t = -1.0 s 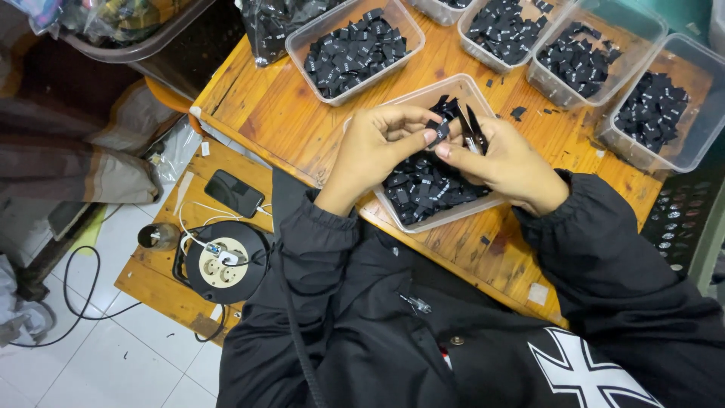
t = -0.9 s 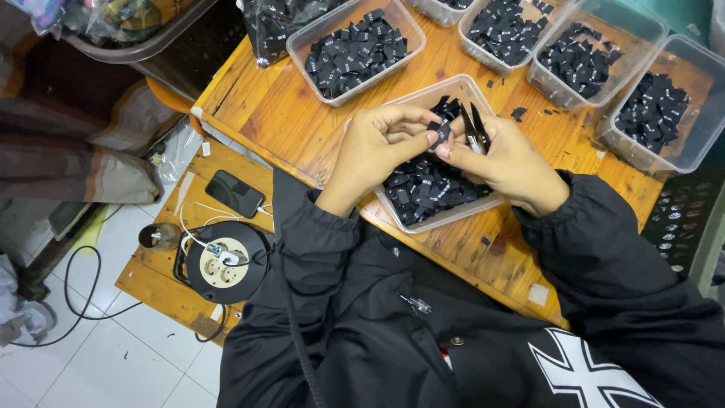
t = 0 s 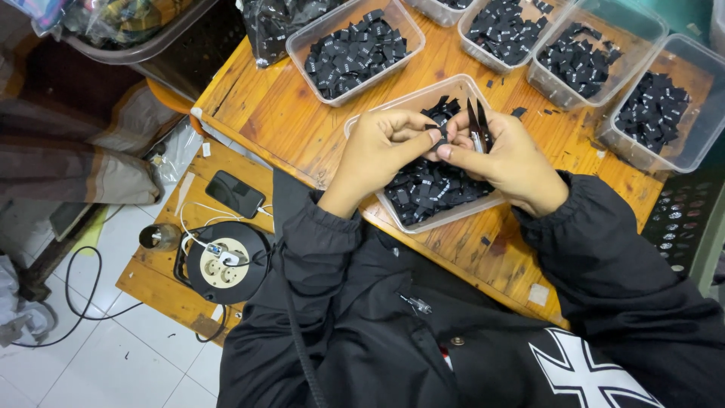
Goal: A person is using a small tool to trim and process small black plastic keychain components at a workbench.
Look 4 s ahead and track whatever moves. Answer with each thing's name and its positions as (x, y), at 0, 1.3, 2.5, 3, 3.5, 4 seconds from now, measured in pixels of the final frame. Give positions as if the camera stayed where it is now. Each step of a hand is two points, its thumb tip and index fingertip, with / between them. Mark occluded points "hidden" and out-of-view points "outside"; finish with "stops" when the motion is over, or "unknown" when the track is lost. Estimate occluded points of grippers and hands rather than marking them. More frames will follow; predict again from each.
black thread snips: (479, 129) (469, 142) stops
small black label piece: (437, 135) (443, 119) stops
left hand: (437, 136)/(441, 126) (440, 117)/(440, 106) (438, 126)/(440, 116) stops
right hand: (436, 150)/(442, 135) (470, 112)/(444, 147) (479, 105)/(462, 141) stops

